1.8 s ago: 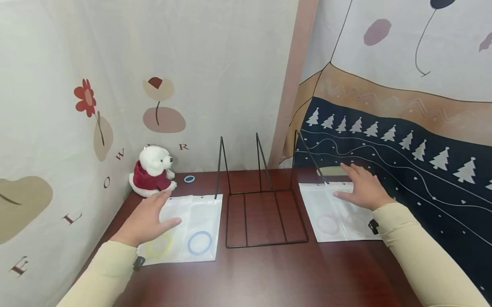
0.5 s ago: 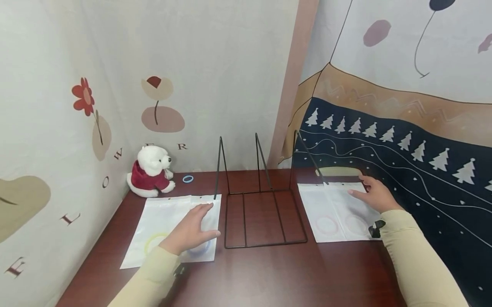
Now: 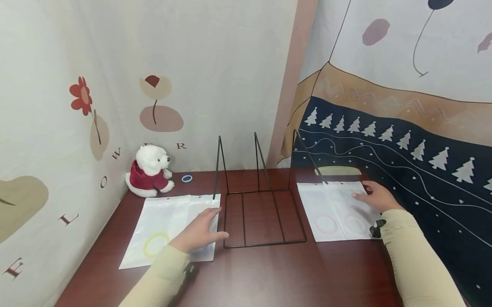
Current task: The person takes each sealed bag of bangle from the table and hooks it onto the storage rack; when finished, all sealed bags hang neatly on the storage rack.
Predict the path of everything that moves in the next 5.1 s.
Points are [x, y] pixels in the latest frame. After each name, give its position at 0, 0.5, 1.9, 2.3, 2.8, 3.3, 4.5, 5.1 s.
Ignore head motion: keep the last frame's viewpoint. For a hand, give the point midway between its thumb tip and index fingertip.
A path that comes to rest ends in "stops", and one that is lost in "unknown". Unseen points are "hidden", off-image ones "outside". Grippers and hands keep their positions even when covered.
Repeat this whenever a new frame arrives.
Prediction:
right hand: [353, 190] [355, 193] [359, 200] [360, 202] [360, 202] [359, 199] [357, 188] [354, 183]

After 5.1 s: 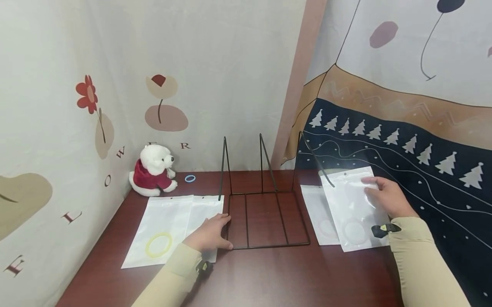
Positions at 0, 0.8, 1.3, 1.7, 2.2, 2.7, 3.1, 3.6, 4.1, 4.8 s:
sealed white bag with pale bangle: [354, 209] [350, 207] [345, 208] [341, 208] [336, 211] [332, 210] [329, 208] [322, 203] [317, 196] [312, 194]
right hand: [359, 186] [352, 183] [349, 188] [346, 190] [345, 192] [341, 190] [337, 188] [334, 182] [330, 174] [326, 170]

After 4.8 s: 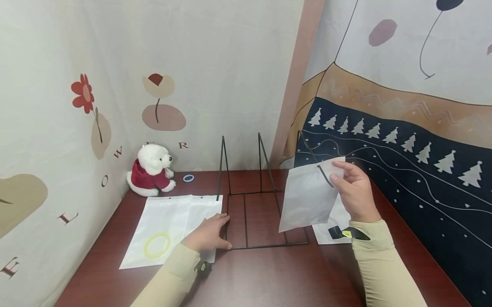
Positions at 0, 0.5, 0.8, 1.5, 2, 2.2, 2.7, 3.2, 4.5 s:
sealed white bag with pale bangle: [311, 194] [309, 189] [310, 191] [303, 190] [298, 189] [298, 188] [299, 190] [301, 185] [302, 172]
right hand: [324, 169] [325, 169] [324, 171] [317, 176] [309, 184] [306, 192] [301, 206] [301, 201] [309, 185]

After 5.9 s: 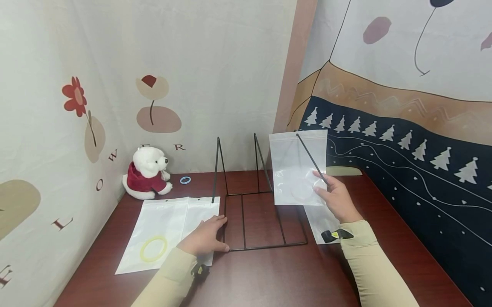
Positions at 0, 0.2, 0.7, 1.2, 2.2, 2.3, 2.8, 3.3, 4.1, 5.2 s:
right hand: [308, 181] [308, 181] [309, 182] [317, 181] [334, 188] [334, 192] [333, 199] [334, 204] stops

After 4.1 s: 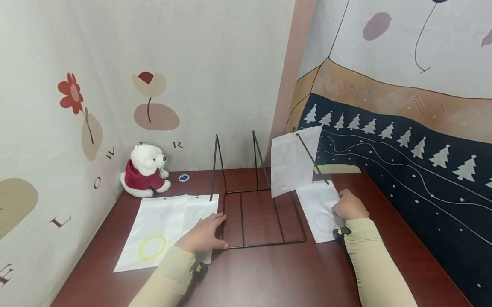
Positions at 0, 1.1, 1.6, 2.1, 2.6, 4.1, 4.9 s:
right hand: [334, 204] [333, 201] [335, 192] [335, 188] [332, 188] [332, 185] [331, 180]

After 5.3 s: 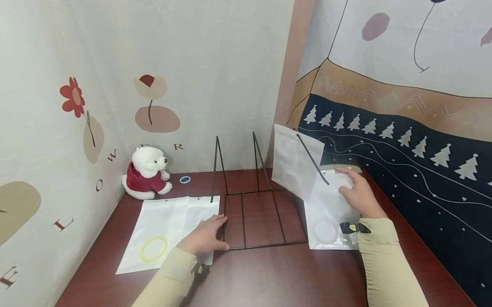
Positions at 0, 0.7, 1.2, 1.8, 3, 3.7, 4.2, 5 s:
sealed white bag with pink bangle: [331, 210] [334, 210] [337, 208] [339, 206] [331, 209] [315, 216] [299, 221] [281, 226]
right hand: [334, 179] [338, 176] [348, 175] [358, 177] [342, 180] [322, 186] [309, 191] [290, 198]

